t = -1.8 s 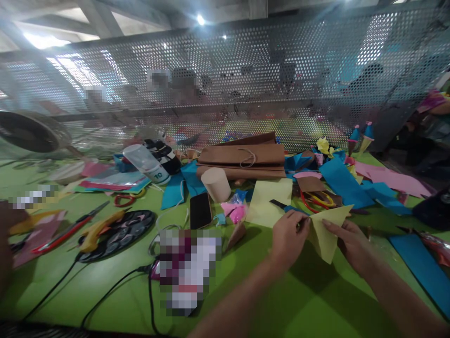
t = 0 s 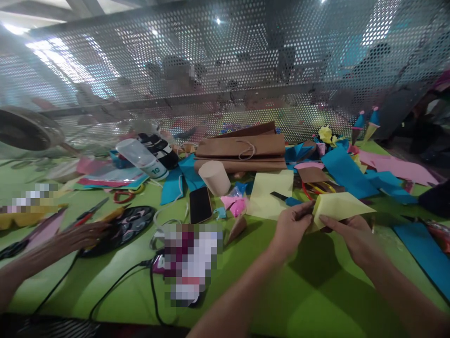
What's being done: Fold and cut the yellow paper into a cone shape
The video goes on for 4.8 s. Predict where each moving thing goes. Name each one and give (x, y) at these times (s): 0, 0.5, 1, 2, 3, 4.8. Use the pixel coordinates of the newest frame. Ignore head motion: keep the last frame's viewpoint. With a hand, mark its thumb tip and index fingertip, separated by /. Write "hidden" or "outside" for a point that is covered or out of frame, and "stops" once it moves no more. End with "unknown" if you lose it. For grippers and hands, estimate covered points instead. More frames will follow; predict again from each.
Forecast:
yellow paper sheet: (337, 207) (339, 208) (339, 209) (335, 209) (347, 223) (340, 214)
left hand: (315, 218)/(317, 202) (316, 216)/(318, 203) (318, 217)/(319, 204) (306, 217)/(311, 200) (310, 223)/(319, 200) (311, 212)/(314, 212)

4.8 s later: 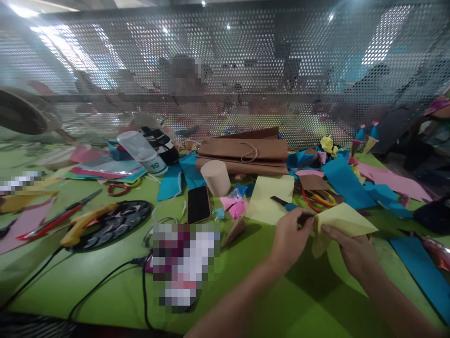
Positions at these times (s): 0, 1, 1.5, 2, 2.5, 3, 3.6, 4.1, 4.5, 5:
yellow paper sheet: (340, 223) (341, 226) (337, 228) (340, 221) (339, 221) (337, 218) (333, 215) stops
left hand: (311, 219)/(314, 219) (311, 219)/(315, 223) (310, 220)/(315, 223) (310, 220)/(316, 218) (309, 227)/(319, 210) (309, 223)/(316, 208) (309, 224)/(313, 205) (308, 227)/(313, 205) (309, 225)/(314, 206) (314, 223)/(315, 210)
right hand: (324, 225)/(325, 226) (319, 224)/(323, 221) (317, 227)/(320, 223) (318, 225)/(322, 217) (318, 224)/(320, 215) unknown

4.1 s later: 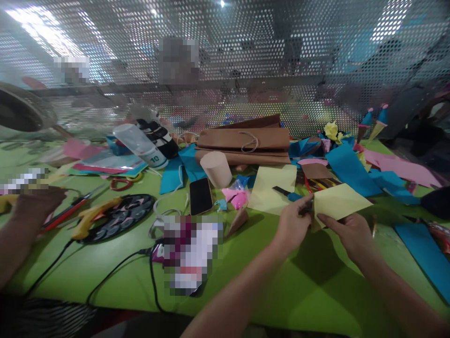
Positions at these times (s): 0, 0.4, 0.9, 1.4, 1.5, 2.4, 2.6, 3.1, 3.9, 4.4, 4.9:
yellow paper sheet: (338, 203) (339, 203) (338, 203) (331, 204) (327, 204) (325, 213) (323, 212) (326, 216) (328, 202) (324, 206) (330, 208)
left hand: (311, 215)/(316, 194) (312, 214)/(317, 195) (318, 211)/(319, 199) (310, 209)/(313, 197) (304, 208)/(311, 196) (309, 212)/(320, 208) (302, 208)/(309, 208) (319, 215)/(319, 212) (307, 200)/(310, 202) (305, 199)/(310, 198) (315, 200)/(313, 205)
right hand: (318, 214)/(317, 205) (318, 214)/(317, 203) (318, 213)/(315, 206) (340, 202)/(338, 202) (347, 200)/(351, 189) (335, 208)/(333, 210) (343, 205)/(339, 205) (335, 209)/(334, 211) (350, 203)/(351, 194) (329, 211)/(330, 197) (351, 204)/(354, 184)

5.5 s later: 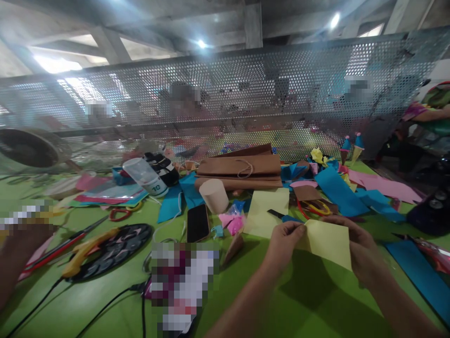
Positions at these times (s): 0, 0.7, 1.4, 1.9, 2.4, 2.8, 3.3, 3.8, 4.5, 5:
yellow paper sheet: (326, 241) (330, 251) (316, 244) (310, 243) (306, 240) (307, 241) (308, 241) (311, 235) (307, 233) (302, 229)
left hand: (309, 227)/(308, 233) (313, 230)/(312, 239) (305, 222)/(307, 226) (303, 221)/(305, 224) (300, 218)/(300, 223) (301, 219)/(302, 223) (305, 221)/(305, 225) (308, 229)/(313, 228) (307, 225)/(306, 228) (291, 213)/(287, 217)
right hand: (327, 236)/(326, 223) (328, 235)/(323, 232) (330, 235)/(313, 225) (324, 236)/(312, 232) (321, 237)/(312, 234) (320, 238)/(308, 231) (323, 240)/(310, 229) (315, 235)/(313, 233) (313, 238)/(312, 236) (329, 223)/(323, 222)

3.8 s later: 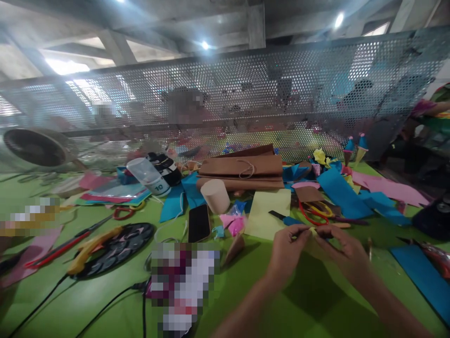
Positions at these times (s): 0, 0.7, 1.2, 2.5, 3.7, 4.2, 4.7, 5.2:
yellow paper sheet: (313, 238) (308, 236) (304, 232) (312, 244) (307, 235) (310, 235) (307, 242) (313, 242)
left hand: (309, 231)/(314, 230) (309, 228)/(307, 230) (293, 215)/(289, 219) (304, 223)/(300, 227) (303, 222)/(298, 223) (307, 225)/(301, 225) (311, 231)/(307, 229) (311, 244)/(309, 245)
right hand: (317, 237)/(315, 235) (314, 240)/(314, 238) (331, 225)/(325, 224) (318, 232)/(318, 238) (324, 230)/(323, 225) (325, 229)/(323, 231) (317, 236)/(316, 238) (316, 236)/(318, 239)

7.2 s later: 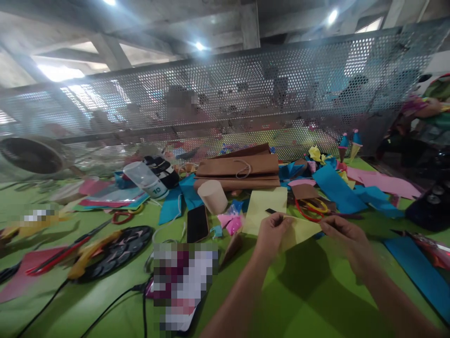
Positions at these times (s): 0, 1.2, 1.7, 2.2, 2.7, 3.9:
yellow paper sheet: (298, 231) (313, 236) (309, 230) (306, 232) (318, 243) (302, 229)
left hand: (297, 217)/(293, 223) (301, 229)/(300, 237) (309, 229)/(303, 219) (300, 226)/(298, 237) (314, 244)/(310, 253) (298, 223)/(292, 233)
right hand: (321, 223)/(320, 227) (318, 227)/(318, 227) (320, 226)/(322, 228) (312, 230)/(317, 235) (315, 226)/(313, 230) (312, 230)/(312, 230)

